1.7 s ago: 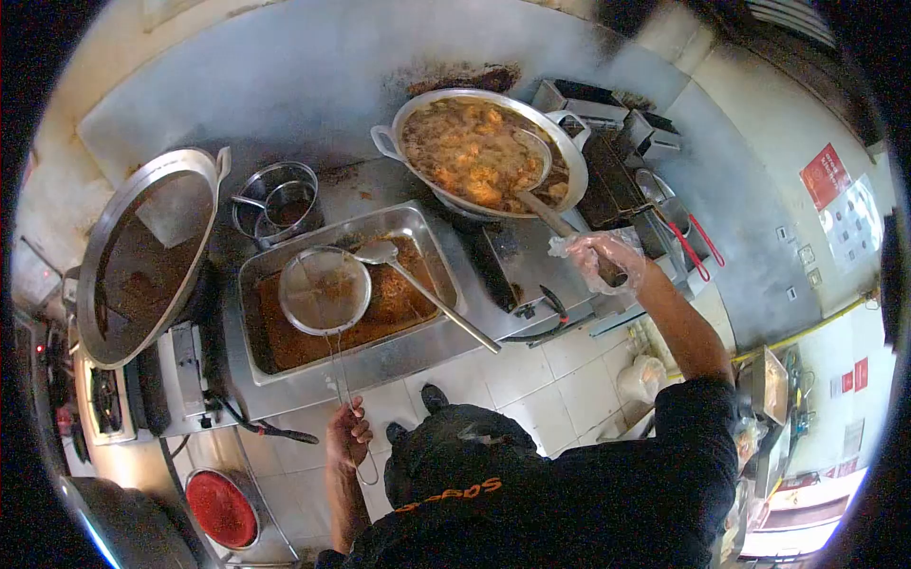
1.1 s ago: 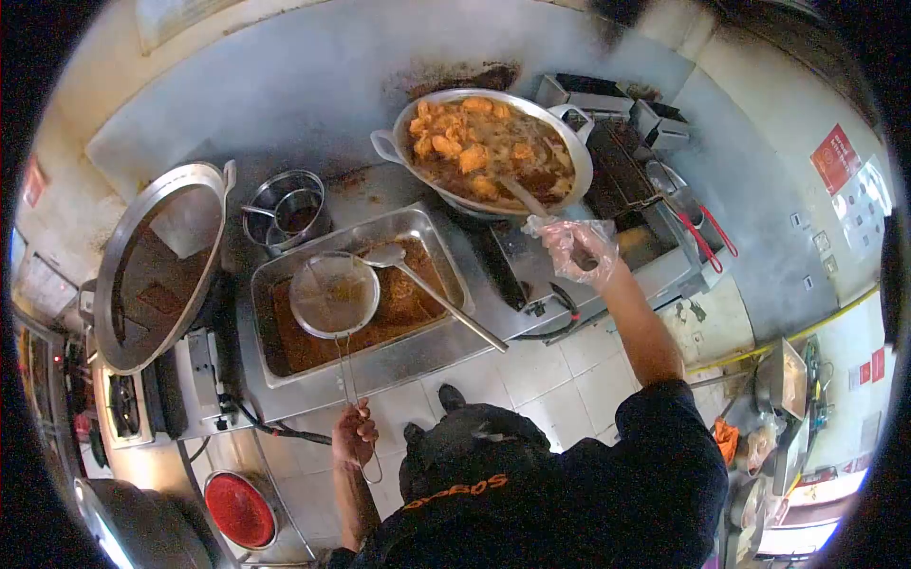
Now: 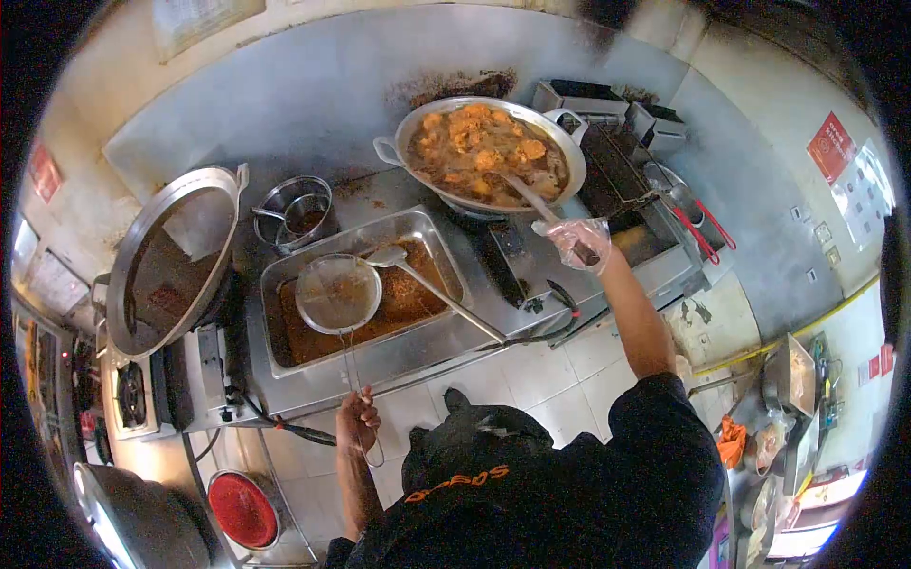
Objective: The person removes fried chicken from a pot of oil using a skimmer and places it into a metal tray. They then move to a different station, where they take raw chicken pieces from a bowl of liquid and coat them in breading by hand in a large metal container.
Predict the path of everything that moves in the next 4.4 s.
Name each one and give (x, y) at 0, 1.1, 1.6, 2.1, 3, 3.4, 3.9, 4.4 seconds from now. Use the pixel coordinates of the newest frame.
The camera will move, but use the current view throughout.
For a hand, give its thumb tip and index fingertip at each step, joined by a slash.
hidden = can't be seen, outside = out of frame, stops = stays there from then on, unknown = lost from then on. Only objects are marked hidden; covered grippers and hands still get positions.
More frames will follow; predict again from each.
large metal skimmer with thick handle: (512, 181) (531, 199) (553, 198) (526, 196) (538, 181) (538, 155) (537, 169) (539, 183)
large heap of fried chicken: (475, 139) (518, 144) (540, 147) (509, 142) (508, 130) (514, 103) (513, 119) (522, 133)
left hand: (353, 393)/(365, 391) (381, 359)/(373, 346) (540, 261)/(561, 273) (562, 262)/(573, 262) (583, 240)/(595, 233) (583, 221)/(605, 221) (581, 233)/(595, 226) (565, 243)/(582, 233)
right hand: (570, 233)/(553, 233) (571, 302)/(555, 302) (556, 302)/(563, 313) (573, 314)/(574, 319) (614, 286)/(611, 289) (629, 266)/(621, 271) (610, 277)/(604, 278) (596, 290)/(593, 289)

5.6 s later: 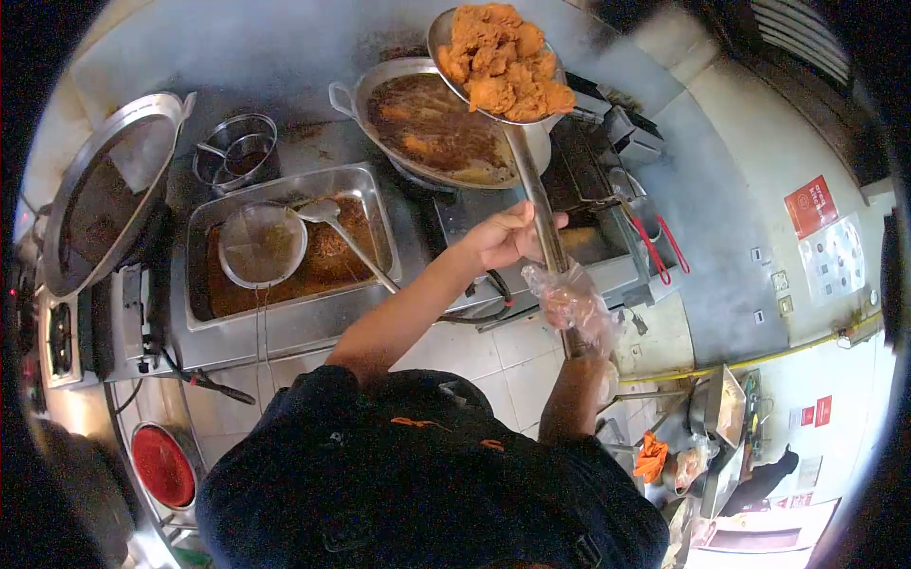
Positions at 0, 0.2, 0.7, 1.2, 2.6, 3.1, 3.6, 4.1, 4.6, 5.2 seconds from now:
large metal skimmer with thick handle: (514, 134) (507, 138) (483, 165) (370, 209) (225, 197) (203, 212) (209, 202) (214, 194) (217, 187) (225, 183)
fine mesh strainer with wire handle: (262, 245) (262, 245) (262, 245) (262, 245) (262, 245) (262, 245) (297, 206) (480, 65) (488, 108) (427, 142)
large heap of fried chicken: (501, 63) (500, 70) (462, 100) (302, 137) (217, 146) (204, 158) (213, 148) (222, 137) (230, 130) (239, 127)
left hand: (528, 201)/(550, 204) (517, 210)/(546, 210) (513, 231)/(537, 235) (465, 287)/(475, 290) (237, 237)/(253, 241) (201, 308)/(210, 296) (198, 305)/(207, 294) (199, 311)/(205, 295) (189, 314)/(195, 298) (199, 312)/(203, 297)
right hand: (550, 288)/(546, 295) (554, 280)/(540, 295) (560, 298)/(551, 305) (544, 379)/(509, 329) (284, 258)/(285, 286) (273, 341)/(269, 347) (369, 347)/(374, 339) (519, 194)/(523, 201) (513, 166)/(520, 176) (447, 160)/(443, 161)

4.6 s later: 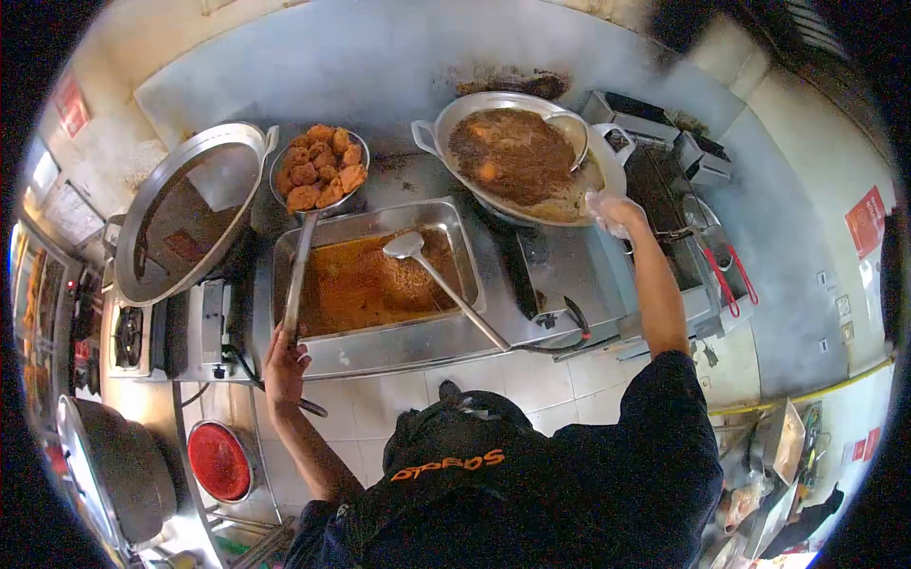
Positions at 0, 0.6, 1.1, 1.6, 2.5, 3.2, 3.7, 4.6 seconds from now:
fine mesh strainer with wire handle: (564, 142) (512, 177) (519, 143) (518, 140) (519, 169) (508, 171) (422, 66) (346, 94)
small bunch of fried chicken pieces: (485, 156) (485, 156) (517, 131) (517, 132) (515, 163) (502, 166) (412, 60) (316, 155)
left hand: (280, 334)/(286, 320) (290, 333)/(294, 319) (290, 334)/(295, 318) (289, 333)/(293, 318) (325, 302)/(320, 298) (348, 288)/(346, 284) (341, 274)/(339, 274) (328, 281)/(330, 276)
right hand: (591, 202)/(597, 212) (530, 200)/(526, 202) (551, 182)/(549, 186) (549, 203)/(543, 204) (553, 266)/(549, 274) (550, 257)/(552, 268) (464, 177)/(474, 183) (398, 204)/(405, 197)

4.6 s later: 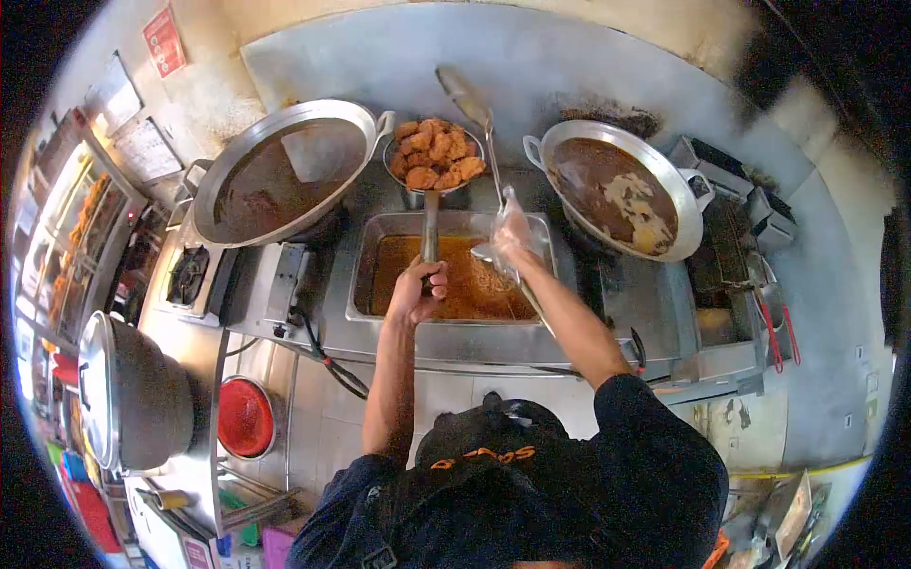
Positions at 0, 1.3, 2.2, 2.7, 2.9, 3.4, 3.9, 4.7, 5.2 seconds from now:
fine mesh strainer with wire handle: (464, 97) (624, 178) (688, 178) (663, 211) (641, 208) (611, 197) (639, 203) (610, 163) (509, 224)
large heap of fried chicken: (434, 155) (451, 151) (456, 154) (454, 152) (454, 153) (457, 154) (458, 154) (453, 151) (445, 151)
left hand: (434, 263)/(436, 259) (419, 268)/(423, 258) (417, 267)/(423, 261) (415, 267)/(422, 261) (414, 267)/(420, 261) (416, 267)/(421, 261) (412, 267)/(417, 261) stops
right hand: (501, 208)/(506, 204) (654, 244)/(653, 251) (701, 277)/(700, 289) (690, 289)/(689, 291) (682, 282)/(676, 288) (674, 292)/(665, 297) (697, 307)/(683, 301) (653, 298)/(643, 301) (602, 346)/(598, 325)

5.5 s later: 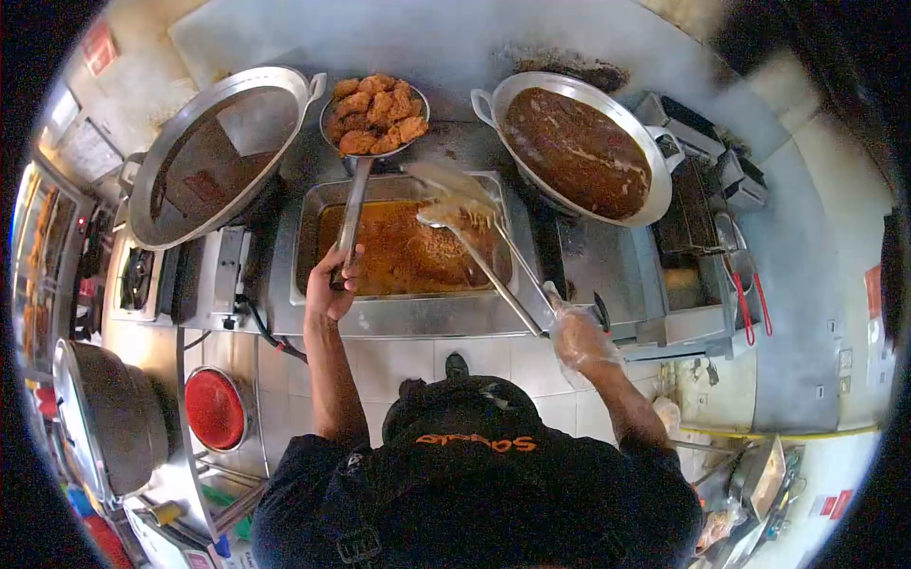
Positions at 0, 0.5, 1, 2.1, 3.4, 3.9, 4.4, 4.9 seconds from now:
fine mesh strainer with wire handle: (453, 189) (464, 194) (606, 93) (615, 146) (627, 140) (608, 140) (683, 152) (639, 147)
large heap of fried chicken: (374, 115) (376, 116) (389, 113) stops
right hand: (560, 318)/(554, 296) (564, 315)/(558, 296) (612, 284)/(601, 272) (631, 212)/(624, 214) (616, 192)/(618, 205) (626, 225)/(613, 222) (663, 258)/(664, 255) (633, 204)/(633, 216)

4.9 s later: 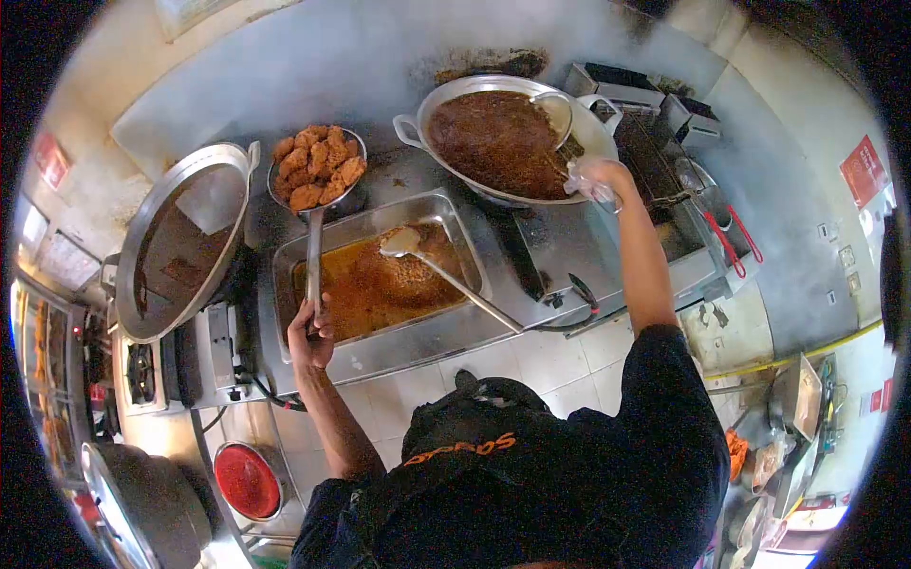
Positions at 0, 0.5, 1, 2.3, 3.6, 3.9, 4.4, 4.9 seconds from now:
fine mesh strainer with wire handle: (548, 122) (478, 132) (551, 118) (492, 147) (351, 294) (351, 294) (351, 294) hidden
left hand: (307, 303)/(315, 295) (308, 302)/(316, 294) (309, 302)/(317, 295) (311, 303)/(319, 295) (291, 398)/(300, 382) (307, 431)/(312, 414) (624, 483)/(619, 466) (709, 541)/(711, 536)
right hand: (576, 178)/(581, 189) (571, 193)/(555, 189) (609, 228)/(614, 234) (590, 235)/(575, 237) (455, 366)/(454, 364) (391, 369)/(383, 378) (633, 423)/(611, 403) (733, 530)/(724, 512)

